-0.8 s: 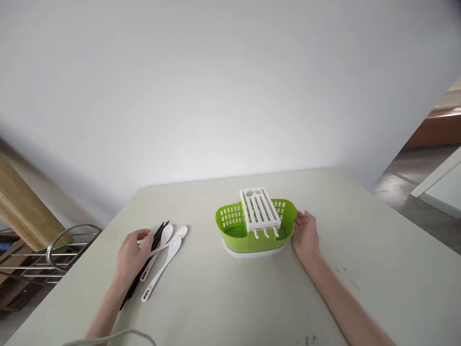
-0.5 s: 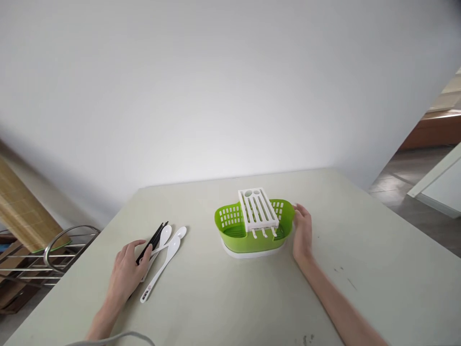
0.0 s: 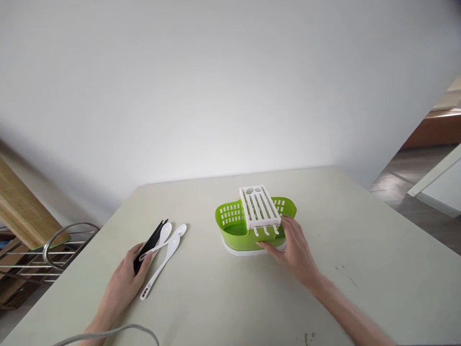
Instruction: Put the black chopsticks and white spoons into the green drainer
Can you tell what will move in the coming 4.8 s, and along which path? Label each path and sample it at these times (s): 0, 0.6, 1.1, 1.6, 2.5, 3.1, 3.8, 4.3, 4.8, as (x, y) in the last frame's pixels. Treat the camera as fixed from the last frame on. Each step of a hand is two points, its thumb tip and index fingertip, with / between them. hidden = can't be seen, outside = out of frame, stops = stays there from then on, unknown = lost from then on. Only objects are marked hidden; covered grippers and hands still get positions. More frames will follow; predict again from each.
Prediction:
green drainer basket: (256, 224) (251, 196) stops
three white spoons: (164, 253) (172, 247) (173, 248) (189, 246) (275, 248) (274, 255) stops
pair of black chopsticks: (147, 247) (147, 247) (147, 247) (147, 247) (147, 247) (147, 247) (165, 243) (225, 240) (239, 249)
pair of black chopsticks: (148, 248) (148, 248) (148, 248) (148, 248) (148, 248) (148, 248) (167, 244) (227, 242) (242, 253)
pair of black chopsticks: (150, 249) (150, 249) (150, 249) (150, 249) (150, 249) (150, 249) (168, 246) (229, 244) (244, 260)
left hand: (151, 255)/(144, 245) (170, 265)/(171, 243) (176, 264)/(178, 246) (195, 260)/(196, 244) (279, 267)/(281, 244) (158, 248)/(149, 231) (162, 257)/(166, 237) (226, 262)/(225, 239) (246, 265)/(241, 241)
right hand: (262, 240)/(270, 219) (261, 210)/(262, 198) (291, 218)/(288, 210) (294, 216)/(292, 212) (298, 215)/(298, 214) (293, 217)/(292, 217) stops

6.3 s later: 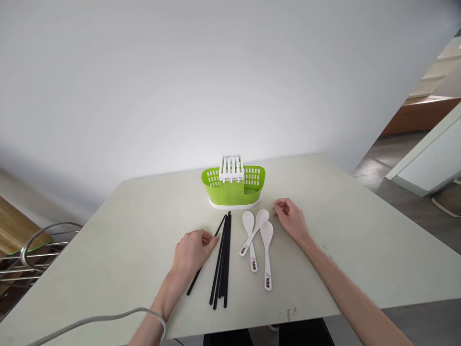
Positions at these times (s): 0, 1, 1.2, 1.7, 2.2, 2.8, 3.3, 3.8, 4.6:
pair of black chopsticks: (207, 254) (203, 245) (201, 243) (175, 215) (180, 221) (147, 161) (196, 162) (198, 165) (200, 176)
left hand: (214, 238)/(211, 244) (206, 242)/(205, 250) (203, 241)/(204, 247) (179, 215)/(175, 218) (186, 226)/(180, 226) (158, 164)/(156, 168) (198, 159)/(195, 161) (202, 164)/(197, 166) (204, 176)/(200, 182)

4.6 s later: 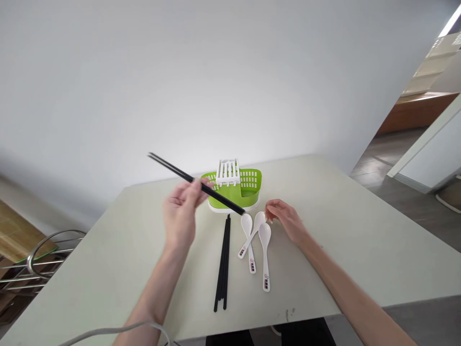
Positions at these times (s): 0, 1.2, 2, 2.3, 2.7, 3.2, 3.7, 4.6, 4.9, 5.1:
pair of black chopsticks: (197, 184) (245, 211) (147, 151) (185, 165) (200, 172) stops
left hand: (200, 183)/(197, 188) (226, 186)/(226, 197) (111, 130)/(119, 143) (162, 148)/(166, 155) (189, 156)/(191, 163) (196, 163)/(191, 169) (222, 227)/(219, 231) (226, 235)/(222, 230) stops
right hand: (268, 206)/(266, 209) (260, 228)/(249, 241) (260, 231)/(246, 225) (260, 232)/(246, 226) (259, 232)/(246, 226) (260, 231)/(247, 225) (268, 211)/(263, 209) (278, 204)/(278, 203) stops

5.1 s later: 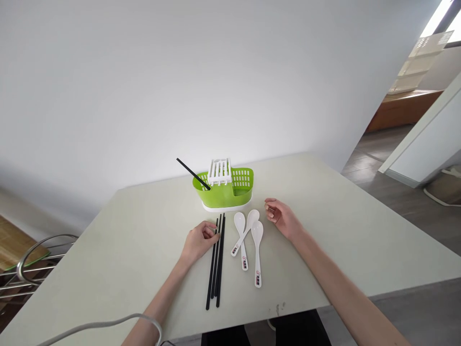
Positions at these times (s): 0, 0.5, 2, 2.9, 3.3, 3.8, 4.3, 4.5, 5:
pair of black chopsticks: (213, 262) (204, 264) (180, 220) (227, 204) (227, 205) (226, 206) (224, 206) (222, 206) (135, 170)
left hand: (218, 236)/(216, 231) (205, 238)/(202, 241) (185, 223)/(180, 216) (226, 197)/(226, 196) (221, 198)/(222, 196) (219, 198)/(221, 198) (209, 193)/(211, 195) (202, 190)/(204, 193) (112, 156)/(115, 160)
right hand: (267, 203)/(268, 202) (267, 203)/(267, 202) (267, 203)/(267, 203) (257, 215)/(243, 221) (252, 221)/(242, 229) (251, 220)/(241, 228) (251, 222)/(241, 228) (251, 223)/(240, 227) (251, 225)/(238, 217)

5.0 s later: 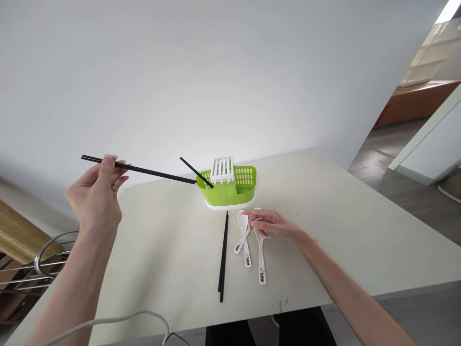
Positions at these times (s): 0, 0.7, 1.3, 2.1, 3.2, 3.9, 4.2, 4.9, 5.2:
pair of black chopsticks: (139, 170) (193, 174) stops
pair of black chopsticks: (223, 257) (223, 257) (223, 257) (221, 256) (210, 245) (228, 195) (229, 200) (232, 203) (232, 203)
left hand: (117, 157)/(120, 160) (188, 164)/(187, 169) (195, 167)/(191, 173) (223, 239)/(220, 241) (217, 234)/(213, 245) (225, 188)/(228, 193) (224, 193)/(225, 196) (232, 200)/(230, 202) (230, 199)/(229, 201)
right hand: (253, 224)/(241, 215) (258, 214)/(250, 208) (258, 213)/(251, 210) (259, 212)/(253, 210) (259, 212)/(253, 209) (261, 234)/(244, 232) (257, 231)/(248, 239) stops

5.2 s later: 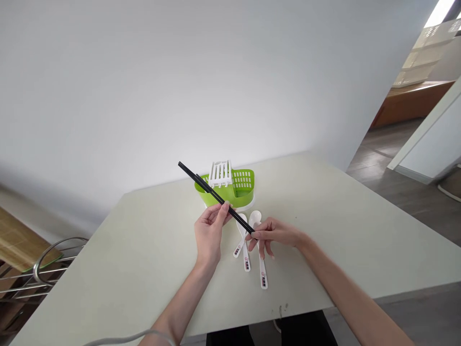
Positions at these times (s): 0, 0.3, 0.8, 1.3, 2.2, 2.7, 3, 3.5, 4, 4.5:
pair of black chopsticks: (229, 209) (227, 209) (222, 207) (221, 209) (149, 173) (179, 175) (187, 177) (193, 178) stops
left hand: (228, 204)/(227, 206) (222, 201)/(224, 202) (219, 201)/(220, 202) (216, 202)/(218, 205) (146, 166)/(150, 172) (179, 171)/(179, 176) (187, 176)/(187, 180) (196, 179)/(193, 184) (192, 197)/(194, 207) (217, 227)/(216, 239)
right hand: (253, 236)/(246, 245) (253, 238)/(248, 248) (251, 235)/(248, 243) (251, 238)/(247, 244) (251, 237)/(241, 231) (251, 234)/(241, 230) (252, 231)/(242, 228) (252, 232)/(242, 229) (255, 211)/(253, 217) (255, 212)/(259, 219)

